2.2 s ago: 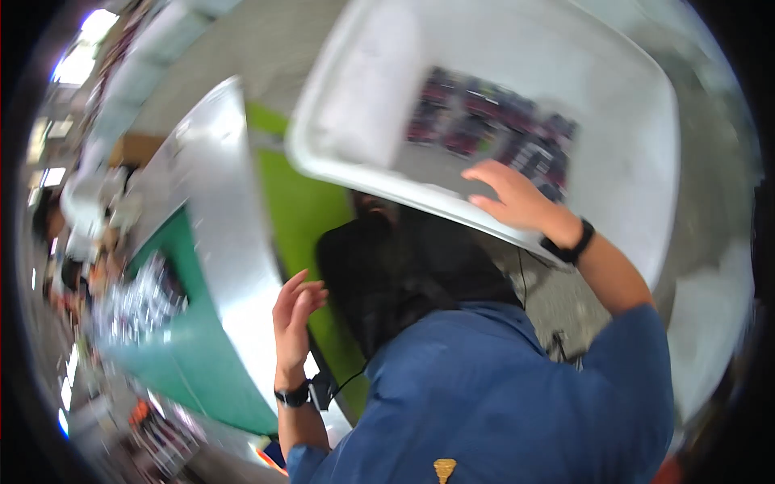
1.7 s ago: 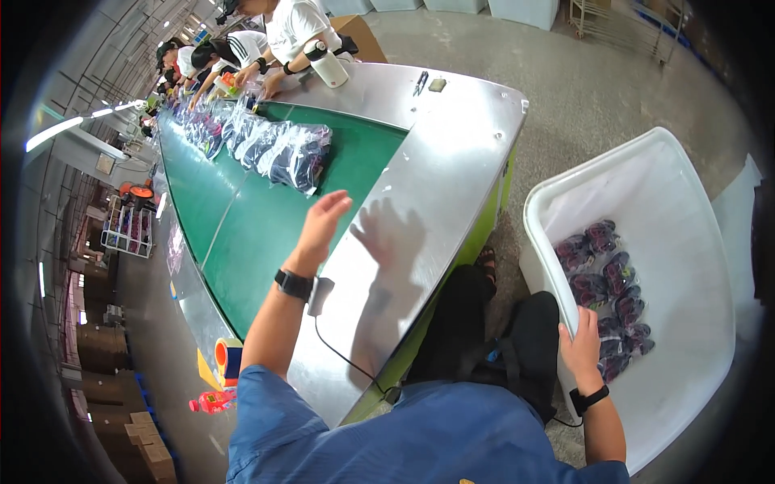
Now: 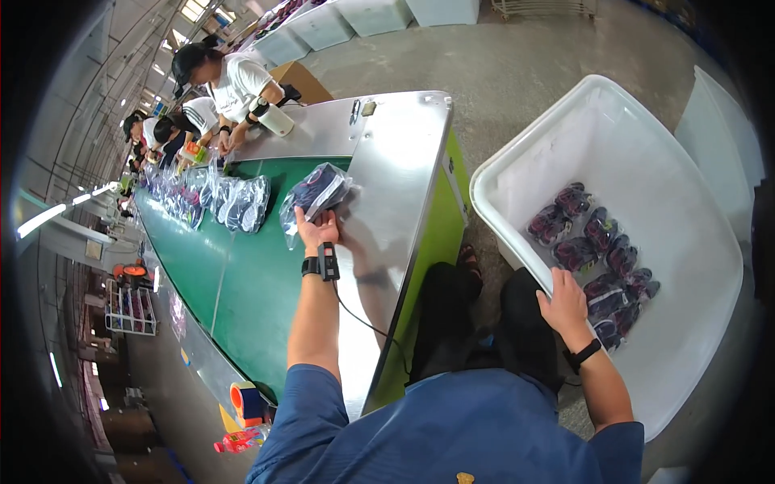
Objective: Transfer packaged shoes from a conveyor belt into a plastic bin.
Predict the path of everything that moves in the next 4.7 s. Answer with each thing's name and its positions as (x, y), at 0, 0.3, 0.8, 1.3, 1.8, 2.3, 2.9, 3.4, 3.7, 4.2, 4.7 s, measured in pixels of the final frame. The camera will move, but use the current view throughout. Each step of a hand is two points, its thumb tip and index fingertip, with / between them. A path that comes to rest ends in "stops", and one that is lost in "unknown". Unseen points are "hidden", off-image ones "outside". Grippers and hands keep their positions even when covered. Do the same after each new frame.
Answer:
bagged navy and pink shoes: (317, 195) (310, 211) (406, 281) (438, 294) (482, 279) (598, 253) (601, 306) stops
bagged navy and pink shoes: (245, 203) (245, 203) (245, 203) (245, 203) (245, 203) (245, 203) (245, 203) (245, 203) (245, 203) (279, 206) (299, 235)
left hand: (297, 205)/(313, 204) (276, 235)/(295, 216) (347, 278)/(375, 264) (366, 285)/(410, 273) (437, 263)/(470, 260) (402, 270)/(426, 263) (370, 273)/(393, 269) (343, 257)/(360, 250) (308, 222)/(310, 220) (306, 219)/(281, 212) (276, 260)/(298, 256)
right hand: (544, 294)/(557, 271) (542, 298)/(554, 275) (482, 289)/(481, 263) (482, 326)/(480, 273) (518, 261)/(490, 266) (625, 251)/(609, 243) (625, 314)/(628, 317) (545, 284)/(552, 264) (542, 276)/(550, 263) (546, 276)/(552, 268) (546, 275)/(551, 270)

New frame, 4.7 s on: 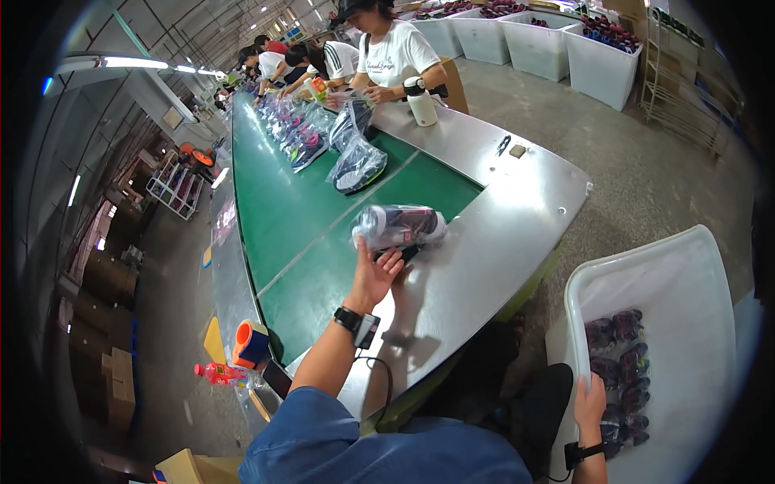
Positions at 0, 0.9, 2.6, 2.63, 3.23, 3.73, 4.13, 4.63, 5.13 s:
bagged navy and pink shoes: (397, 227) (425, 276) (579, 393) stops
large white plastic bin: (648, 369) (648, 369) (648, 369) (648, 369) (644, 391) (648, 398) (641, 358) stops
left hand: (365, 238)/(381, 244) (383, 287)/(413, 275) (416, 276)/(438, 278) (415, 276)/(437, 278) (415, 282)/(438, 284) (423, 281)/(443, 283) (466, 286)/(472, 279) (478, 281)/(484, 280) (464, 268)/(472, 268)
right hand: (583, 379)/(589, 376) (565, 374)/(583, 353) (610, 398)/(612, 398) (607, 393)/(611, 390) (565, 360)/(584, 346) (566, 360)/(584, 348) (572, 359)/(589, 346) (590, 360)/(604, 346) (466, 312)/(466, 278)

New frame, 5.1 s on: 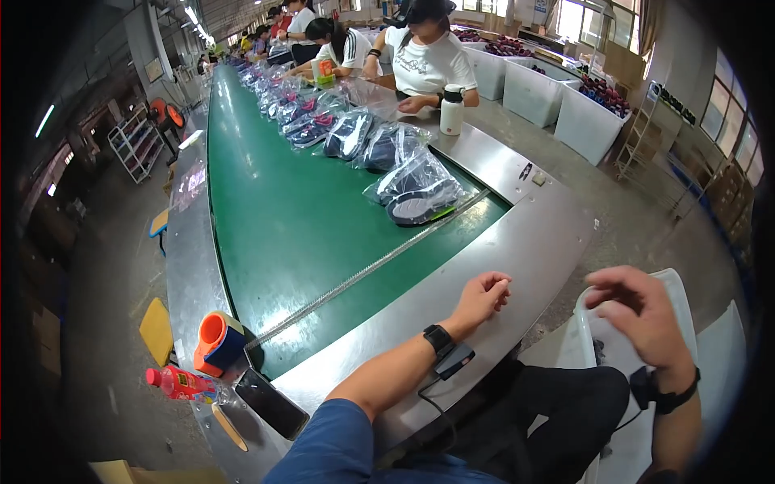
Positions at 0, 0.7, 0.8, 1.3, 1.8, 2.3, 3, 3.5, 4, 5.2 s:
bagged navy and pink shoes: (418, 189) (418, 189) (425, 195) (417, 208) (456, 288) (507, 291) (578, 314) (626, 351) (578, 373) (578, 373)
large white plastic bin: (632, 369) (632, 369) (632, 369) (632, 369) (632, 369) (632, 369) (632, 369) (632, 369) (632, 369) (644, 389)
left hand: (506, 281)/(511, 282) (423, 183)/(410, 167) (413, 173)/(395, 155) (409, 195)/(395, 206) (380, 304)/(378, 280) (486, 293)/(483, 276) (569, 314)/(562, 307) (512, 294)/(512, 295) (515, 297)/(515, 296) (516, 305)/(517, 299)
right hand: (605, 310)/(593, 281) (526, 323)/(516, 316) (524, 333)/(514, 325) (530, 332)/(528, 317) (530, 310)/(529, 295) (546, 323)/(561, 284) (601, 352)/(606, 334) (640, 363)/(656, 354) (620, 364)/(621, 362) (608, 433)/(619, 410)

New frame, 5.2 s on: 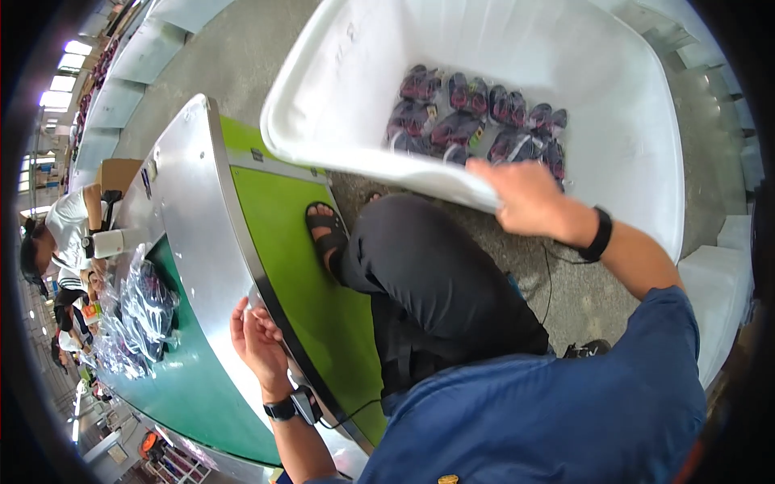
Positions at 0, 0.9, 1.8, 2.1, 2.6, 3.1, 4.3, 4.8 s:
bagged navy and pink shoes: (150, 302) (150, 302) (170, 266) (172, 275) (166, 295) (183, 262) (230, 318) (283, 353)
large white plastic bin: (478, 103) (492, 121) (425, 116) stops
left hand: (244, 314)/(242, 299) (236, 313)/(236, 300) (160, 294)/(160, 308) (171, 309)/(177, 303) (206, 339)/(180, 328) (156, 290)/(159, 283) (223, 362)/(211, 343) (255, 410)/(217, 358)
right hand: (501, 202)/(477, 169) (476, 239)/(457, 196) (212, 229)/(207, 237) (226, 271)/(229, 264) (233, 268)/(233, 245) (243, 270)/(234, 232) (253, 290)/(220, 293) (254, 290)/(254, 249)

